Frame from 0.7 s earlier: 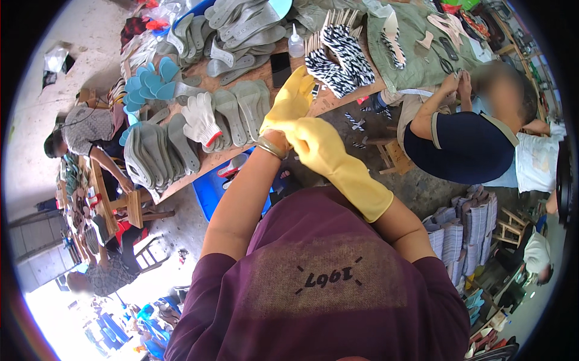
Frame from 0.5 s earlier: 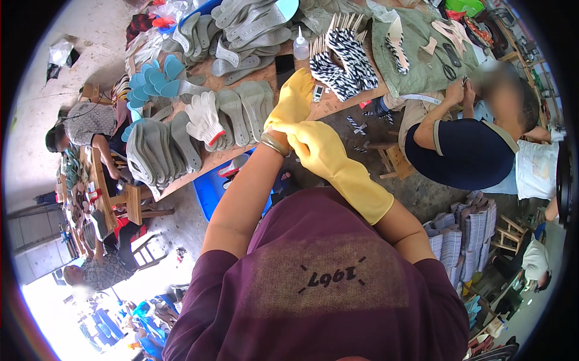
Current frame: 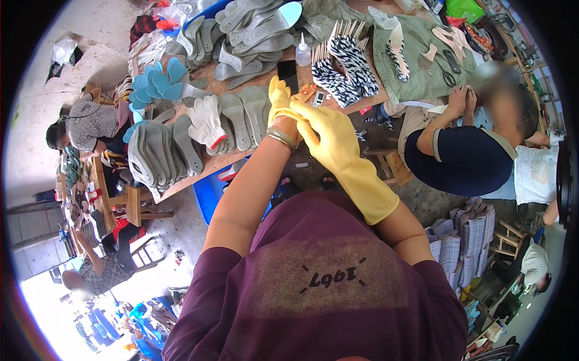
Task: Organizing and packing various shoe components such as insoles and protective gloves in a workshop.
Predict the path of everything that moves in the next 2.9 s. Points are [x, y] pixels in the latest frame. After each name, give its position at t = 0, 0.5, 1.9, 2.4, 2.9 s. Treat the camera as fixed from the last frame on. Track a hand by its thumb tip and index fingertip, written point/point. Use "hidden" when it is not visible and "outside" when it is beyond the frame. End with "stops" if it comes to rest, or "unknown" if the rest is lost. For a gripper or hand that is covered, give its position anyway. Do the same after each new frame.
yellow rubber glove: [280, 99] [287, 96] [282, 94] [282, 85] [270, 86]
left hand: [294, 75]/[300, 71] [297, 72]/[301, 68] [273, 70]/[271, 61] [277, 64]/[280, 52] [265, 57]/[259, 61]
right hand: [304, 121]/[297, 106] [310, 119]/[309, 91] [309, 118]/[299, 101] [282, 124]/[277, 120] [273, 118]/[262, 111]

